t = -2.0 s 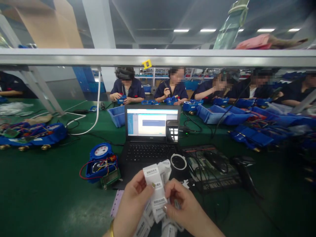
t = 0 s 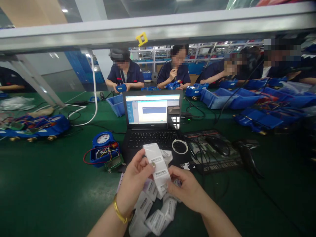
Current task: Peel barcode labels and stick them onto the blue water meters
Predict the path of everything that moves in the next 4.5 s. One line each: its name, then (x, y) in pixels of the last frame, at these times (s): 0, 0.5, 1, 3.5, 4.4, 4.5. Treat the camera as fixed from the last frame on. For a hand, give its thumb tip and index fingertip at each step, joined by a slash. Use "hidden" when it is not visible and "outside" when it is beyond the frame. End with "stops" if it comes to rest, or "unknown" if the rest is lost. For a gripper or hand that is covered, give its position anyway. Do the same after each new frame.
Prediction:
white strip of barcode labels: (159, 181) (163, 191) (160, 193) hidden (155, 194) (155, 194)
green circuit board: (114, 163) (114, 163) (114, 163) (107, 147) (115, 163) (115, 163)
left hand: (156, 165)/(149, 150) (153, 203)/(157, 179) (131, 190)/(132, 181) (94, 153)/(95, 157) (107, 180)/(107, 175) (111, 184)/(111, 180)
right hand: (164, 181)/(164, 184) (170, 170)/(170, 169) (173, 175)/(173, 166) unknown

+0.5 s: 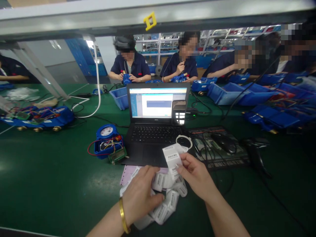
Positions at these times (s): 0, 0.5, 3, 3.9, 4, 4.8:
white strip of barcode labels: (167, 184) (161, 186) hidden (158, 186) (157, 186) (146, 189)
green circuit board: (118, 155) (118, 155) (112, 139) (119, 155) stops
left hand: (156, 195)/(160, 172) (134, 182)/(135, 173) (97, 144)/(98, 148) (111, 170)/(111, 167) (115, 175)/(115, 171) (133, 175)/(136, 175)

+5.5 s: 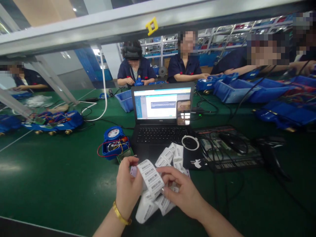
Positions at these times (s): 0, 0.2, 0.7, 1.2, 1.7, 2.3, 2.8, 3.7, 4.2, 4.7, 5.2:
white strip of barcode labels: (155, 182) (163, 181) (165, 180) (161, 180) (162, 179) (159, 182) (155, 179) stops
green circuit board: (125, 155) (125, 155) (125, 155) (125, 155) (125, 155) (125, 155) (125, 155) (116, 141) (115, 138) stops
small white barcode sticker: hidden hidden hidden hidden hidden (171, 181) (168, 177) (127, 163) (115, 156) (115, 154) (115, 153)
left hand: (139, 167)/(137, 164) (148, 179)/(149, 177) (156, 177)/(150, 170) (153, 171)/(145, 166) (156, 176)/(151, 171) (151, 180)/(150, 176) (108, 160)/(117, 156) (99, 141)/(99, 142) (100, 137)/(100, 139) stops
right hand: (163, 190)/(156, 173) (166, 178)/(165, 169) (175, 170)/(168, 168) (169, 182)/(163, 173) (169, 178)/(165, 177) (172, 184)/(173, 190) (170, 175)/(172, 179) (131, 161)/(133, 163) (121, 154)/(120, 154) (122, 152)/(120, 152) (123, 152)/(120, 152)

